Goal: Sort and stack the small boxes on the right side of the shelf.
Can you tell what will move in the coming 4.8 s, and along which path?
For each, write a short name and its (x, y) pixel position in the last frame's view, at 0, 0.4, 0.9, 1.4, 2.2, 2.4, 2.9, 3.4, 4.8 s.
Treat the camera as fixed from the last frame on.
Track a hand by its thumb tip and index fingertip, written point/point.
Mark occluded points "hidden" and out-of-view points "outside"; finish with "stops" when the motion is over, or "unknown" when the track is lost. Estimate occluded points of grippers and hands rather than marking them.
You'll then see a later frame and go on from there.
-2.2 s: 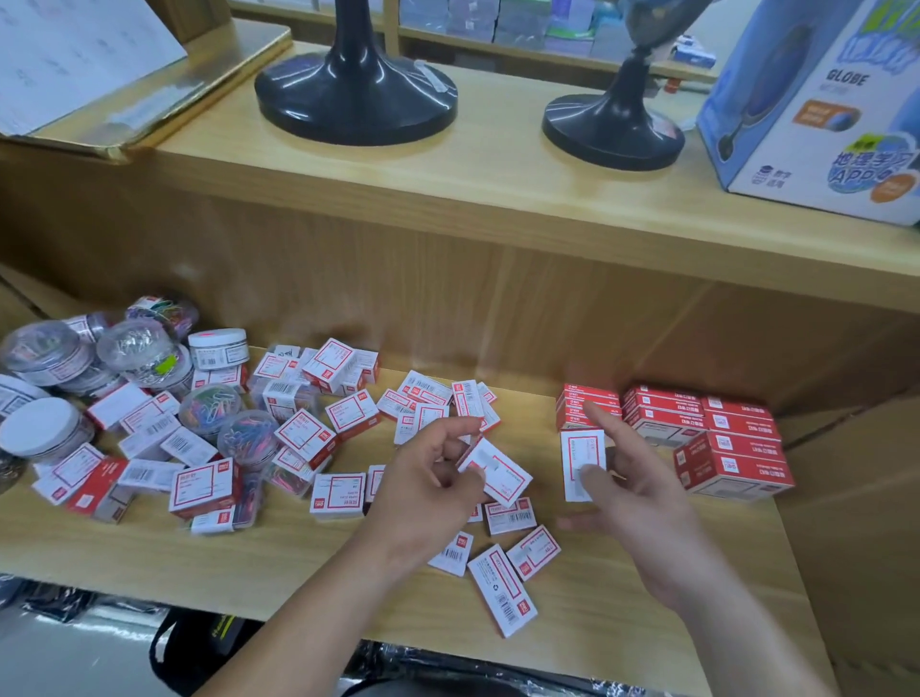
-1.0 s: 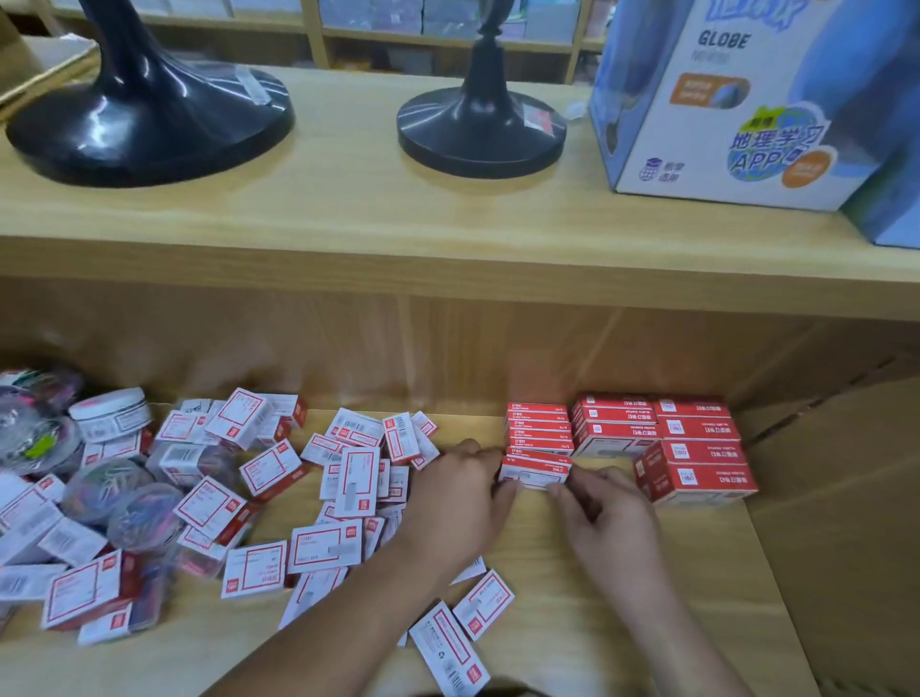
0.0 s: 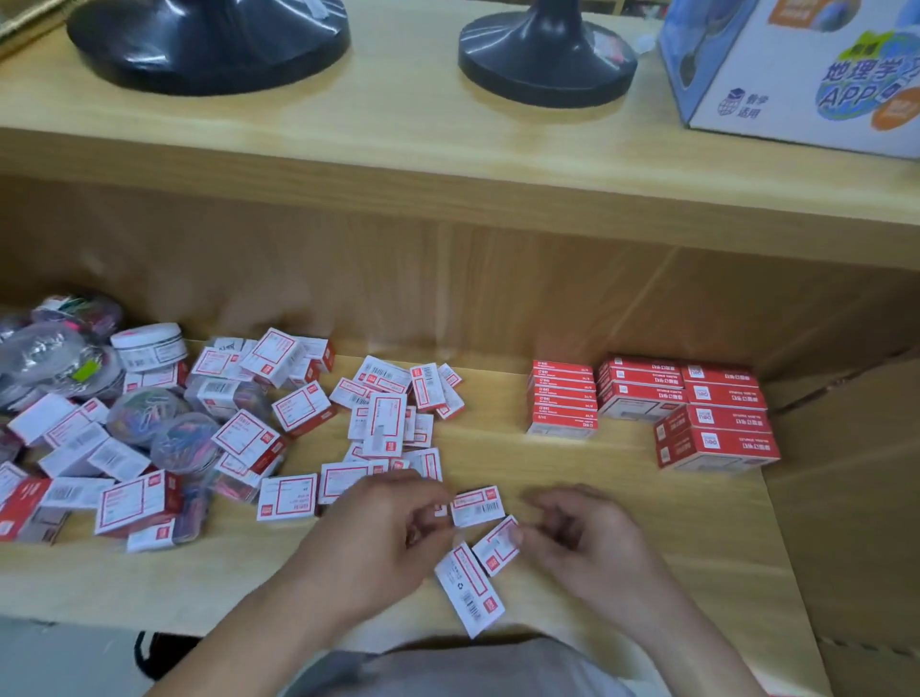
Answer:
red and white staple box: (469, 588) (471, 577) (458, 535) (462, 540) (460, 550) stops
mini red and white staple box: (497, 545) (507, 536) (521, 523) (530, 515) (528, 514) (520, 506) (504, 504) (500, 449) (499, 391)
left hand: (462, 535)/(447, 518) (488, 629)/(466, 549) (439, 537)/(449, 510) (440, 532)/(440, 502) (443, 553)/(444, 514) (474, 531)/(476, 494) (507, 521)/(514, 462) (486, 465)/(485, 457) (466, 546)/(442, 523)
right hand: (508, 537)/(520, 512) (491, 566)/(501, 504) (524, 537)/(541, 528) (540, 516)/(549, 508) (540, 526)/(549, 499) (536, 506)/(536, 479) (511, 490)/(528, 464) (522, 455)/(522, 439) (494, 509)/(495, 485)

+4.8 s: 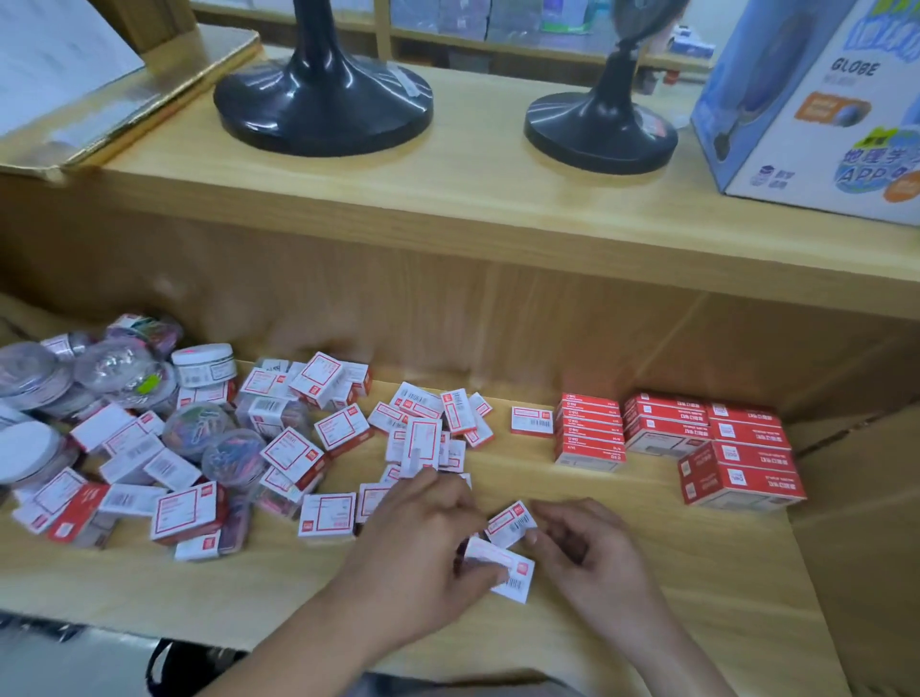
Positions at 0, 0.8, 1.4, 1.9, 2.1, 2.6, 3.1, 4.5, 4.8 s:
mini red and white staple box: (532, 420) (535, 415) (523, 400) (530, 397) stops
mini red and white staple box: (510, 523) (510, 523) (510, 523) (510, 523) (510, 523) (538, 483) (527, 488) (530, 407) (530, 407)
left hand: (502, 569)/(477, 546) (530, 419)/(506, 424) (497, 404)/(493, 409) (500, 405)/(495, 410) (529, 509)/(498, 498) (535, 510)/(538, 477) (512, 489)/(519, 458) (510, 410)/(486, 414) (516, 412)/(495, 416)
right hand: (526, 535)/(526, 512) (573, 433)/(580, 428) (542, 394)/(579, 399) (559, 423)/(574, 418) (561, 477)/(567, 480) (571, 495)/(558, 486) (547, 486)/(541, 460) (591, 425)/(586, 425) (593, 439)/(590, 437)

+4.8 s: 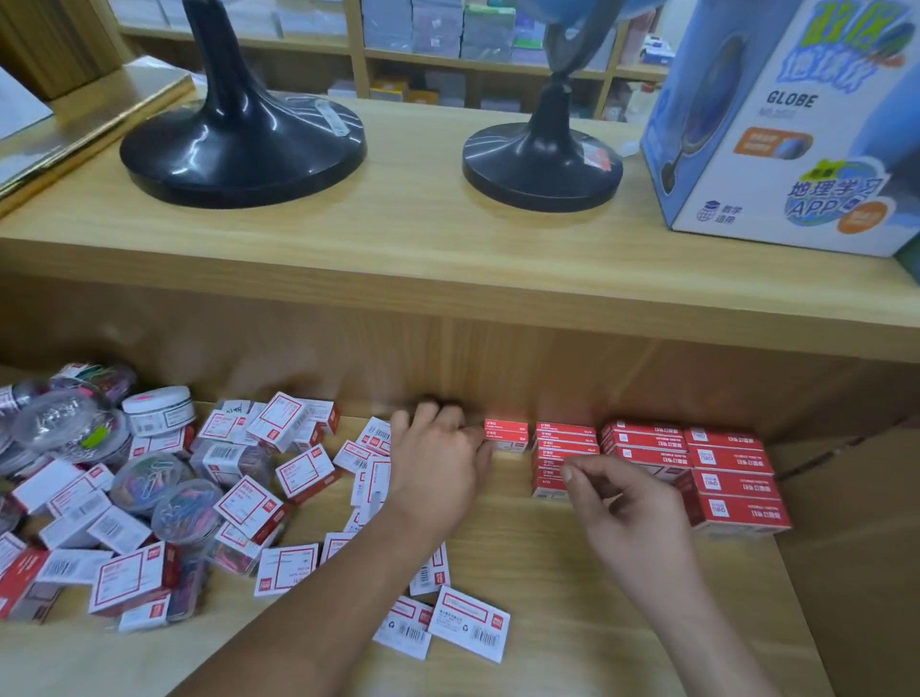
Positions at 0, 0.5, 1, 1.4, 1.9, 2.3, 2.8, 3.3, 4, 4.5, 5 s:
red and white staple box: (469, 624) (467, 621) (480, 587) (483, 566) (504, 581) (574, 518) (569, 500) (569, 499) (566, 509) stops
red and white staple box: (405, 627) (405, 627) (405, 627) (405, 627) (405, 627) (405, 627) (405, 627) (405, 627) (363, 668) (364, 675) (426, 662)
red and white staple box: (430, 569) (430, 569) (430, 569) (430, 569) (430, 569) (430, 569) (430, 569) (430, 569) (430, 569) (437, 574) (513, 601)
left hand: (489, 445)/(468, 449) (455, 515)/(457, 511) (482, 654)/(451, 599) (480, 620)/(465, 630) (463, 570)/(487, 575) (525, 561)/(522, 536) (547, 501)/(544, 497) (544, 499)/(536, 487) (388, 669)/(385, 614) (407, 668)/(390, 598) (418, 659)/(432, 619)
right hand: (565, 475)/(561, 476) (477, 634)/(493, 591) (496, 629)/(510, 556) (496, 587)/(496, 537) (531, 592)/(523, 538) (588, 539)/(587, 514) (578, 519)/(579, 502) (586, 515)/(583, 500) (453, 602)/(453, 580) (442, 597)/(450, 575) (533, 627)/(529, 604)

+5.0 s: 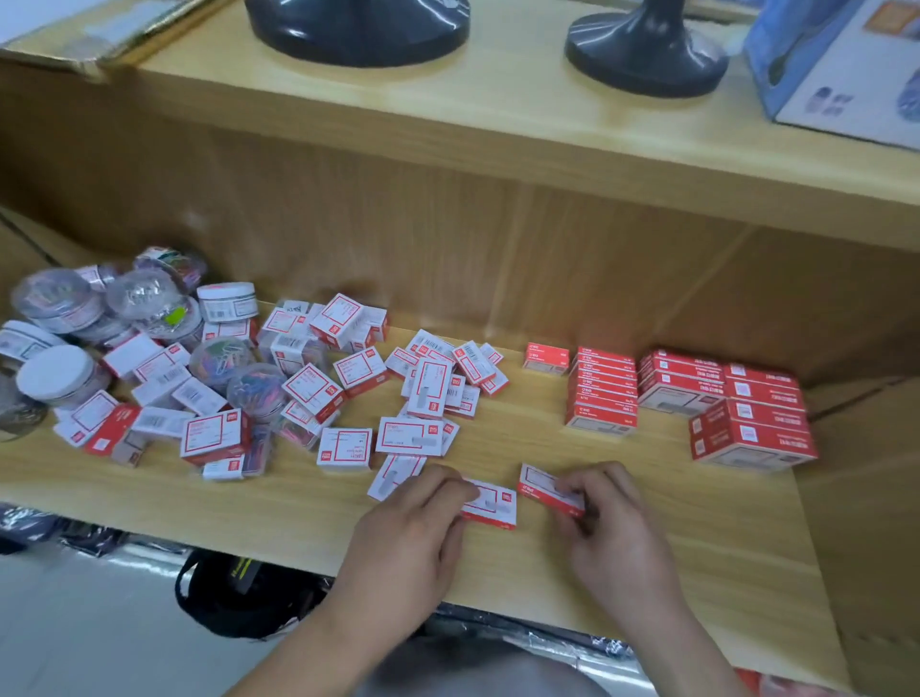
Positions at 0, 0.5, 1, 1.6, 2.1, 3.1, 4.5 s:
red and white staple box: (489, 503) (478, 510) (501, 507) (490, 540) (498, 518) (550, 504) (607, 442)
red and white staple box: (551, 489) (549, 495) (558, 489) (514, 504) (561, 498) (562, 485) (607, 432)
left hand: (459, 530)/(476, 497) (459, 537)/(456, 480) (509, 555)/(486, 493) (517, 580)/(503, 498) (473, 549)/(482, 491) (529, 512)/(542, 463) (570, 471)/(568, 441)
right hand: (560, 521)/(561, 498) (554, 535)/(560, 483) (541, 514)/(552, 479) (532, 518)/(521, 490) (570, 490)/(563, 472) (585, 510)/(569, 484) (629, 476)/(636, 455)

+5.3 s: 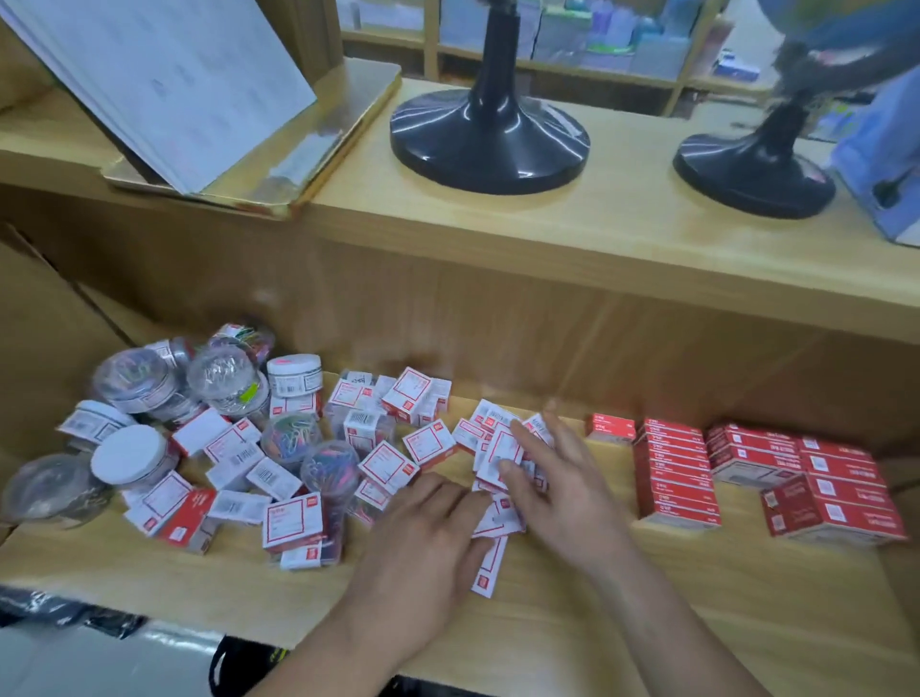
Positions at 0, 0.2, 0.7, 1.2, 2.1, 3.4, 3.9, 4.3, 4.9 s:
red and white staple box: (502, 456) (502, 480) (528, 474) (565, 487) (559, 476) (676, 544) (687, 525) stops
red and white staple box: (496, 514) (440, 497) (456, 507) (470, 516) (529, 498) (675, 559) (686, 537) stops
red and white staple box: (489, 565) (489, 565) (489, 565) (489, 565) (489, 565) (489, 565) (489, 565) (489, 565) (450, 600)
left hand: (487, 547)/(487, 511) (435, 524)/(453, 465) (515, 498)/(512, 460) (482, 543)/(462, 474) (499, 497)/(502, 469) (656, 564)/(669, 536) (666, 545)/(660, 526) (662, 540)/(652, 516) (471, 635)/(444, 595)
right hand: (506, 469)/(514, 432) (502, 493)/(510, 451) (541, 493)/(537, 476) (575, 497)/(580, 456) (591, 494)/(577, 470) (696, 579)/(721, 569) (699, 550)/(701, 514) (705, 555)/(700, 515) (550, 599)/(546, 595)

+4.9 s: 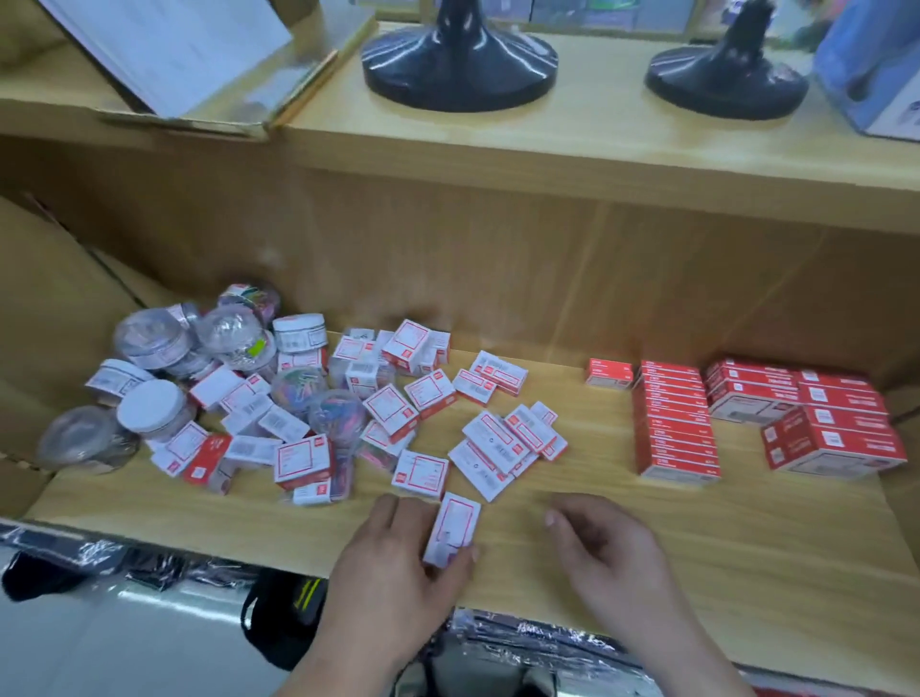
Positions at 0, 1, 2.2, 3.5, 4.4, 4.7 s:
red and white staple box: (451, 530) (587, 498) (691, 502) (680, 482) (680, 474) (680, 474)
red and white staple box: (494, 440) (500, 443) (622, 523) (627, 532) (679, 491) (687, 491)
left hand: (470, 557)/(445, 522) (505, 456)/(486, 413) (606, 527)/(610, 510) (581, 535)/(602, 500) (656, 492)/(641, 477) (666, 491)/(653, 468)
right hand: (546, 525)/(542, 521) (601, 502)/(609, 497) (704, 521)/(718, 520) (699, 496)/(700, 505) (695, 516)/(702, 486) (705, 497)/(691, 479)

